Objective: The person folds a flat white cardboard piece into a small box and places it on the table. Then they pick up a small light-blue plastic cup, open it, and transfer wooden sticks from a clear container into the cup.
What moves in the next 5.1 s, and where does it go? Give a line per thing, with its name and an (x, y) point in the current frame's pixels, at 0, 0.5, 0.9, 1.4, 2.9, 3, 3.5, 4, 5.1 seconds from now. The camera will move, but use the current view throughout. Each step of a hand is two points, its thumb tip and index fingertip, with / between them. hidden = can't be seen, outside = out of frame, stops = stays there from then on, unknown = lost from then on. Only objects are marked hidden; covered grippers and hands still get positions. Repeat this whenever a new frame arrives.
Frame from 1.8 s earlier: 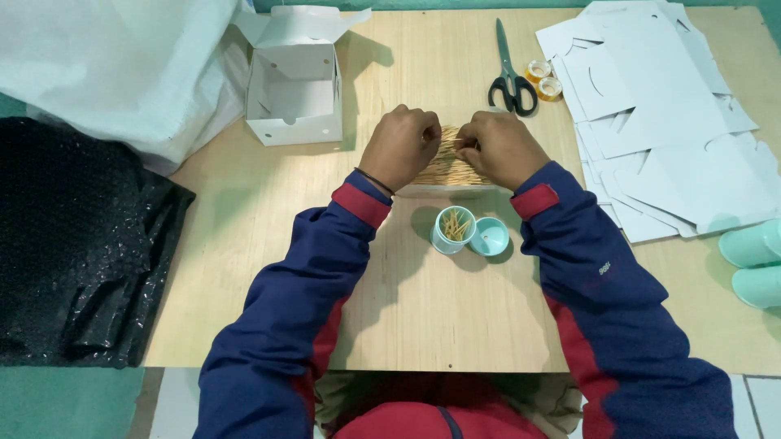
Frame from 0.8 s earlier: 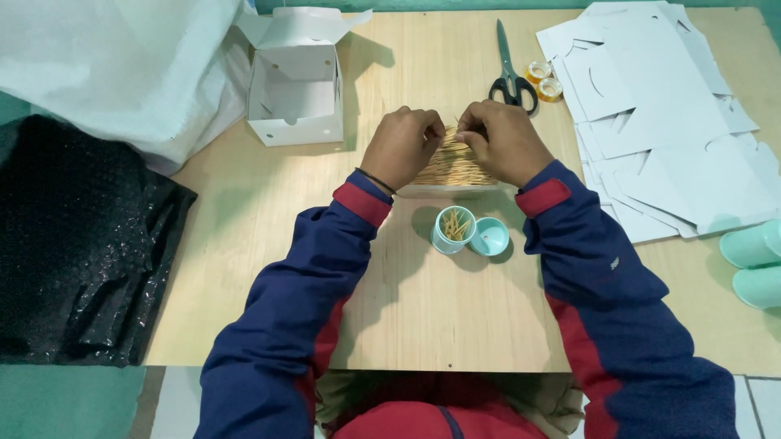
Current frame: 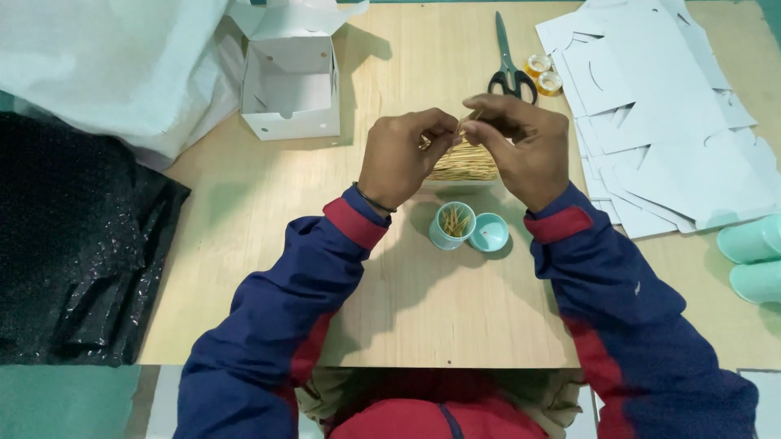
small bunch of wooden sticks: (460, 129) (465, 150) (462, 194) (455, 222) hidden hidden hidden hidden hidden
left hand: (450, 140)/(457, 124) (461, 153)/(466, 124) (460, 199)/(466, 175) (456, 221)/(460, 210) (434, 144)/(436, 144) (433, 146)/(434, 145) (432, 144)/(434, 144) (434, 137)/(436, 136) (437, 122)/(440, 119)
right hand: (463, 123)/(467, 103) (468, 147)/(474, 119) (469, 190)/(475, 177) (457, 213)/(460, 211) (460, 141)/(456, 137) (456, 146)/(454, 143) (455, 145)/(456, 143) (454, 139)/(455, 136) (456, 150)/(457, 148)

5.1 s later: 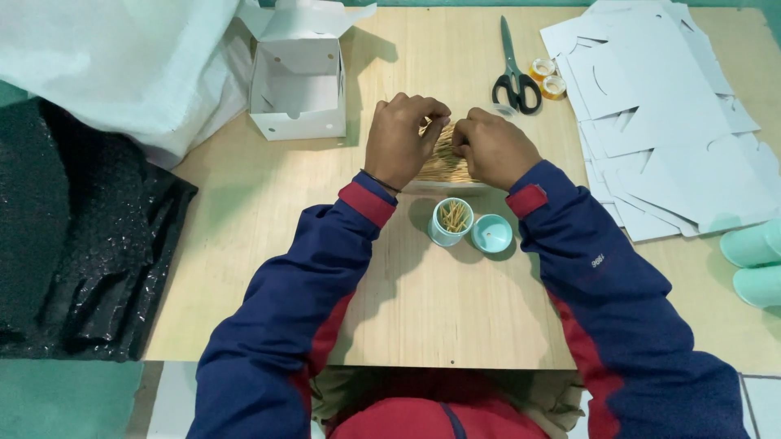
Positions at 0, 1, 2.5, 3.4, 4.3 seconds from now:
small bunch of wooden sticks: (443, 132) (452, 120) (454, 216) (453, 218) hidden
left hand: (443, 121)/(446, 118) (438, 103)/(440, 84) (449, 212)/(454, 210) (447, 216)/(449, 213) (446, 211)/(450, 206)
right hand: (461, 150)/(462, 148) (464, 118)/(463, 98) (453, 211)/(449, 204) (453, 210)/(453, 209) (479, 193)/(473, 184)

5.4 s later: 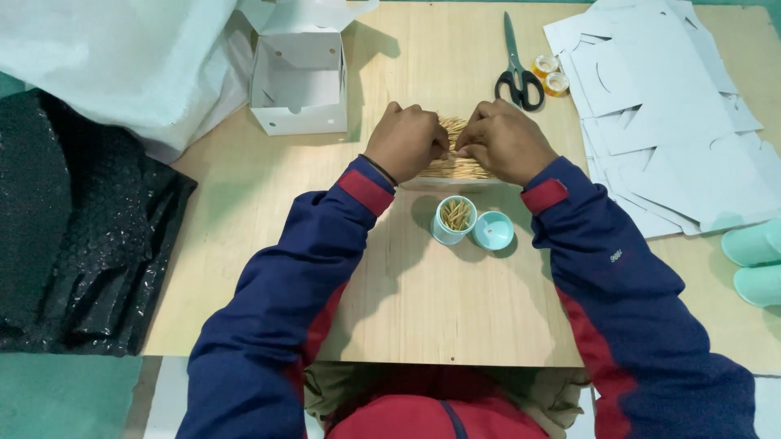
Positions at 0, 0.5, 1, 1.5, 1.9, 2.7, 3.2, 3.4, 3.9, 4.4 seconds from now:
small bunch of wooden sticks: hidden hidden hidden (453, 132) (457, 129) (464, 127) (465, 123) (467, 130) (465, 180) (462, 207)
left hand: (440, 151)/(442, 149) (436, 152)/(438, 150) (435, 143)/(439, 142) (440, 135)/(449, 124) (440, 135)/(450, 113) (446, 126)/(451, 120) (460, 122)/(464, 99) (460, 124)/(471, 102) (464, 169)/(474, 160) (456, 200)/(467, 193)
right hand: (462, 152)/(463, 147) (463, 151)/(466, 149) (465, 144)/(468, 142) (468, 136)/(467, 131) (465, 136)/(458, 101) (464, 133)/(462, 107) (462, 128)/(466, 97) (464, 137)/(473, 98) (464, 181)/(476, 158) (462, 207)/(471, 199)

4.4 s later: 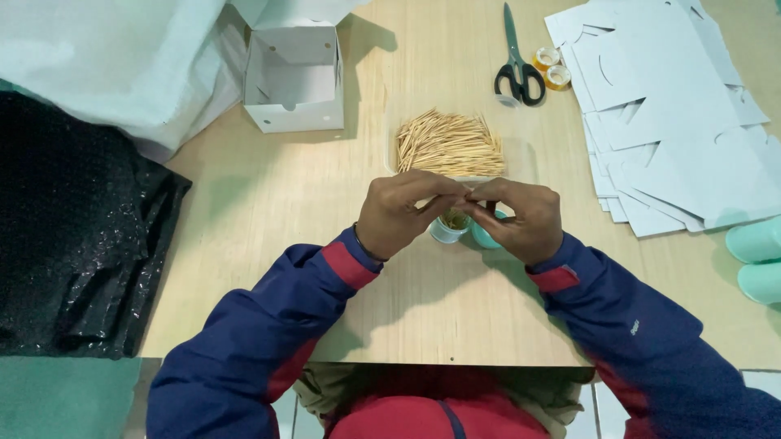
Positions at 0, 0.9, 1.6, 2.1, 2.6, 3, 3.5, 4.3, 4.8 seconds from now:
small bunch of wooden sticks: hidden hidden hidden hidden hidden (457, 137) (457, 130) (461, 109) (458, 109)
left hand: (455, 196)/(466, 189) (454, 209)/(455, 205) (449, 183)/(458, 177) (442, 146)/(440, 142) (441, 140)/(440, 141) (440, 138)/(444, 138) (439, 123)/(443, 124) (450, 105)/(462, 75) (462, 111)/(456, 66)
right hand: (461, 202)/(471, 194) (454, 214)/(458, 213) (487, 151)/(486, 146) (467, 143)/(464, 141) (467, 144)/(469, 141) (468, 141)/(471, 140) (469, 134)/(471, 132) (464, 126)/(469, 87) (454, 130)/(465, 72)

